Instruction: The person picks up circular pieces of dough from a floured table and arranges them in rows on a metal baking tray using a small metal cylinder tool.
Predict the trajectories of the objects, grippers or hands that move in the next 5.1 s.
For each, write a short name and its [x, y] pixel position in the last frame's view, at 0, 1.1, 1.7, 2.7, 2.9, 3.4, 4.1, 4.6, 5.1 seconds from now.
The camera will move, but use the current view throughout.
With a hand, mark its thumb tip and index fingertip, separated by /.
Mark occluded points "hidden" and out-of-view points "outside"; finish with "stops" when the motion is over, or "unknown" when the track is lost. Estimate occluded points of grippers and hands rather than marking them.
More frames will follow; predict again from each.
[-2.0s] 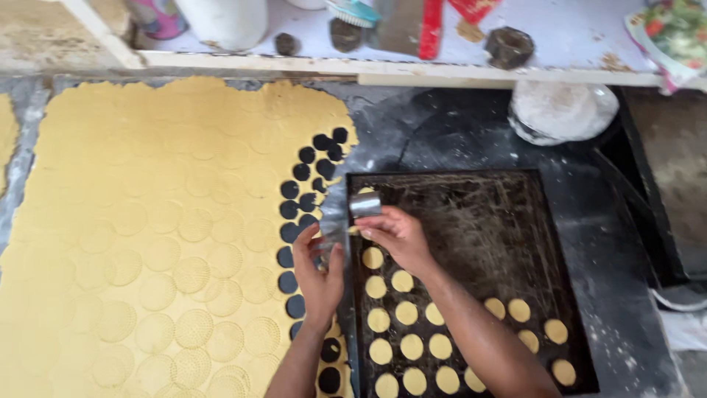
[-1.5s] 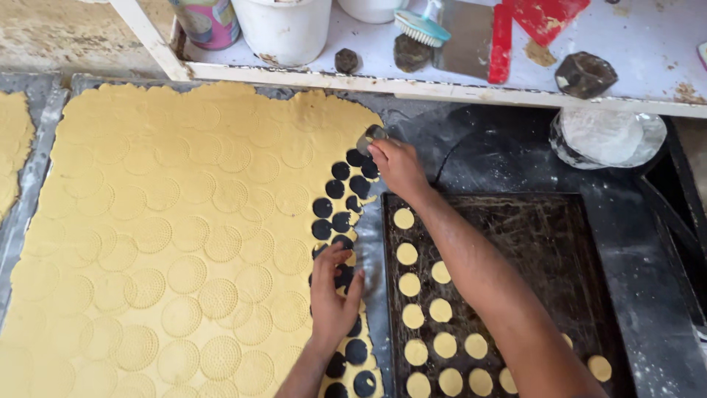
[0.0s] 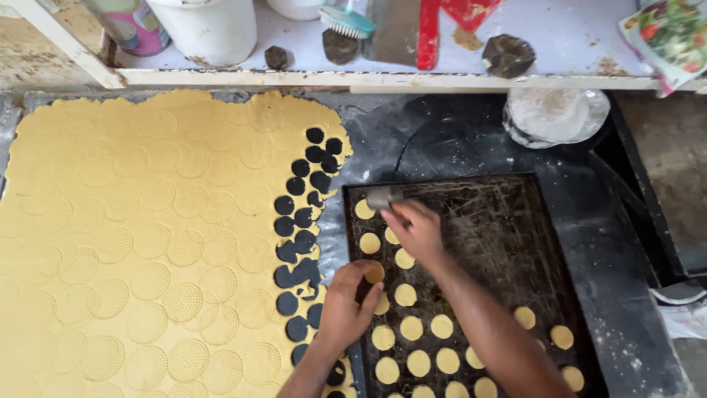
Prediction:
small metal cylinder cutter: [382, 198] [380, 145] [419, 216] [423, 232] [419, 240] [388, 209] [322, 126] [331, 112] [448, 237]
round dough piece: hidden [367, 148] [391, 206] stops
left hand: [379, 288]/[372, 269] [338, 300]/[333, 280] [371, 256]/[365, 241] [373, 246]/[372, 228] [374, 253]/[374, 235] [365, 268]/[360, 251] [335, 267]/[330, 250] [328, 283]/[325, 267] [381, 286]/[374, 267]
right hand: [385, 213]/[389, 205] [394, 143]/[389, 149] [407, 244]/[416, 226] [397, 262]/[417, 235] [395, 269]/[413, 242] [389, 231]/[393, 218] [320, 134]/[324, 131] [336, 106]/[335, 109] [460, 242]/[454, 241]

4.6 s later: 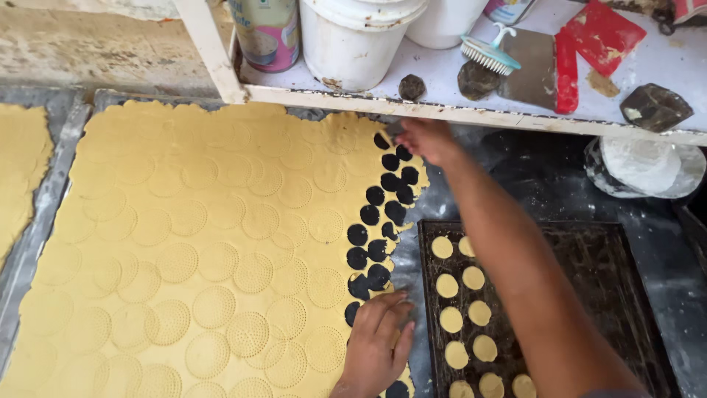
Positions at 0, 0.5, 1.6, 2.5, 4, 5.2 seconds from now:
small metal cylinder cutter: [395, 127] [522, 275] [479, 281] [358, 178] [498, 295] [363, 168]
round dough piece: hidden [506, 274] [485, 308] hidden [511, 329] [511, 329]
left hand: [409, 321]/[408, 304] [462, 329]/[456, 306] [471, 390]/[461, 365] [393, 344]/[384, 321] [488, 344]/[480, 321] [398, 334]/[391, 311]
right hand: [403, 122]/[400, 125] [536, 283]/[529, 280] [478, 314]/[490, 284] [357, 190]/[360, 186] [504, 327]/[512, 300] [362, 166]/[367, 173]

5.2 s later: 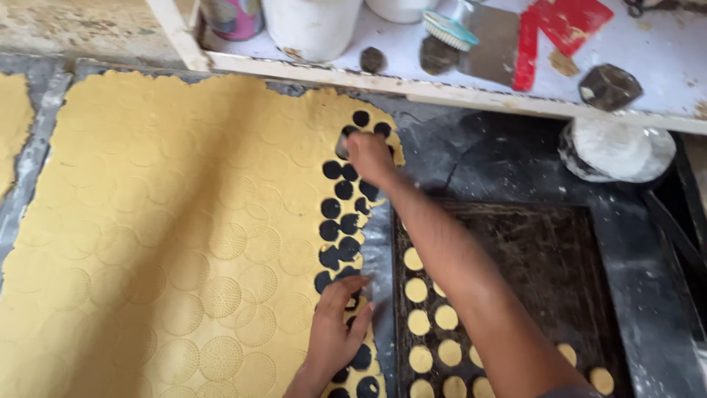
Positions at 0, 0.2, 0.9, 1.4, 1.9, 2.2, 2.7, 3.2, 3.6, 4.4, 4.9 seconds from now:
small metal cylinder cutter: [346, 145] [383, 158] [570, 307] [512, 284] [408, 186] [356, 120] [378, 129] [619, 297] [647, 331] [450, 236] [349, 103]
round dough piece: hidden [371, 163] [531, 300] [522, 302] hidden hidden hidden [549, 299] stops
round dough piece: hidden hidden hidden hidden hidden hidden [366, 136] [598, 291] [629, 354] [605, 332] [605, 332]
left hand: [370, 305]/[364, 283] [387, 304]/[382, 282] [506, 311]/[509, 283] [491, 309]/[498, 285] [399, 291]/[387, 269] [349, 288]/[336, 270] [369, 285]/[360, 265] [508, 330]/[501, 306] [525, 349]/[516, 326] [430, 326]/[418, 306] [388, 296]/[379, 276]
right hand: [345, 142]/[350, 150] [396, 152]/[390, 159] [564, 321]/[570, 314] [515, 305]/[530, 285] [412, 205]/[416, 198] [353, 130]/[358, 129] [387, 121]/[384, 129] [635, 306]/[618, 299] [643, 350]/[654, 348] [457, 254]/[464, 245] [349, 113]/[354, 114]

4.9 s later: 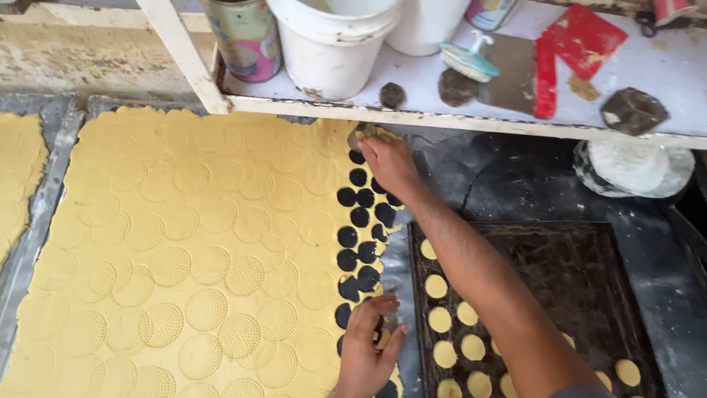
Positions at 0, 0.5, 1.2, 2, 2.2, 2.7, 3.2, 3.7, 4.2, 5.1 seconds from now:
small metal cylinder cutter: [361, 136] [380, 133] [636, 320] [562, 300] [561, 300] [563, 298] [556, 300] [586, 310] outside outside
round dough piece: hidden hidden [547, 338] [521, 328] [522, 326] [519, 324] [519, 320] stops
round dough piece: [565, 333] [565, 333] [565, 333] [565, 333] [565, 333] [565, 333] [548, 323] stops
round dough piece: hidden hidden [619, 315] [561, 317] [563, 318] [562, 317] [556, 319] [576, 320] stops
left hand: [402, 329]/[392, 307] [392, 332]/[385, 309] [541, 323]/[537, 302] [509, 338]/[513, 317] [511, 335]/[516, 313] [509, 331]/[517, 311] [536, 330]/[539, 309] [552, 390]/[549, 366] outside outside
right hand: [361, 145]/[366, 146] [387, 125]/[384, 129] [638, 338]/[631, 329] [558, 329]/[570, 303] [558, 325]/[571, 301] [557, 328]/[573, 305] [554, 330]/[569, 304] [589, 332]/[588, 317] outside outside

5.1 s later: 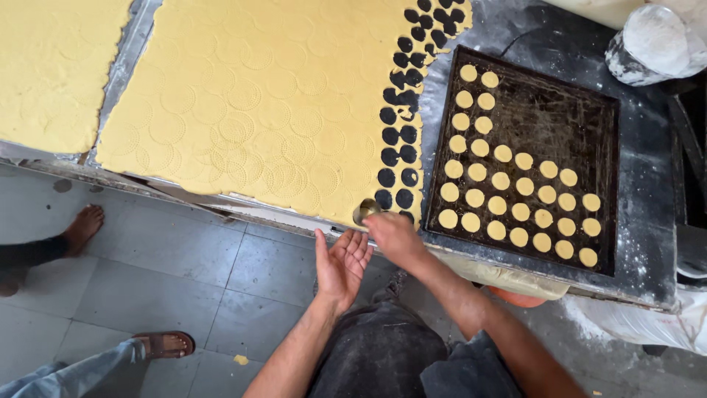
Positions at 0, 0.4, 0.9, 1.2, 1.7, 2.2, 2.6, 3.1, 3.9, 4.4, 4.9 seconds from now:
small metal cylinder cutter: [367, 212] [408, 218] [607, 211] [617, 200] [417, 206] [365, 192] [392, 200] [528, 146] [372, 178] [388, 182] [524, 126]
round dough piece: hidden [395, 220] [590, 205] [602, 196] [595, 188] stops
round dough piece: hidden hidden hidden hidden hidden hidden [381, 208] [429, 183] [509, 141] stops
round dough piece: hidden hidden hidden hidden hidden hidden hidden hidden hidden [379, 190] [454, 150]
left hand: [313, 232]/[352, 230] [332, 230]/[347, 241] [435, 251]/[427, 230] [424, 248]/[417, 233] [351, 234]/[345, 223] [322, 219]/[318, 209] [346, 206]/[345, 197] [402, 201]/[399, 191] [329, 208]/[319, 194] [349, 199]/[344, 187] [415, 181]/[421, 177]
right hand: [369, 220]/[369, 219] [426, 214]/[420, 220] [604, 224]/[601, 217] [607, 208]/[615, 207] [421, 223]/[424, 216] [361, 204]/[362, 200] [408, 194]/[405, 202] [523, 159]/[530, 157] [374, 193]/[377, 188] [401, 171]/[397, 182] [520, 138]/[524, 136]

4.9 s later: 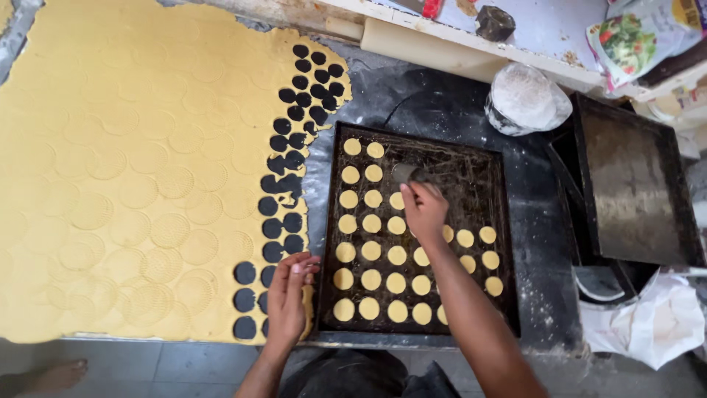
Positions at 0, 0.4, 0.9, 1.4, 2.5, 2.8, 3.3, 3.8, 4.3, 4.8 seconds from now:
small metal cylinder cutter: [405, 174] [340, 213] [256, 242] [297, 232] [259, 221] [260, 212] [354, 231] [439, 202] [446, 181] [432, 176]
round dough piece: [344, 211] [397, 168] stops
round dough piece: hidden hidden hidden [289, 241] [399, 140] stops
round dough piece: hidden hidden hidden hidden hidden hidden [343, 235] [422, 195] [430, 198] [418, 195]
left hand: [295, 264]/[306, 254] [219, 282]/[221, 272] [208, 274]/[210, 263] [221, 266]/[223, 255] [211, 259]/[213, 251] [207, 252]/[212, 242] [274, 237]/[279, 230] [354, 250]/[352, 242] [333, 254]/[334, 246] [283, 264]/[283, 253]
right hand: [404, 186]/[408, 183] [341, 230]/[346, 224] [256, 258]/[260, 252] [315, 224]/[313, 232] [262, 237]/[265, 230] [258, 218]/[264, 221] [374, 230]/[366, 236] [436, 212]/[442, 210] [427, 208]/[442, 185] [416, 200]/[431, 179]

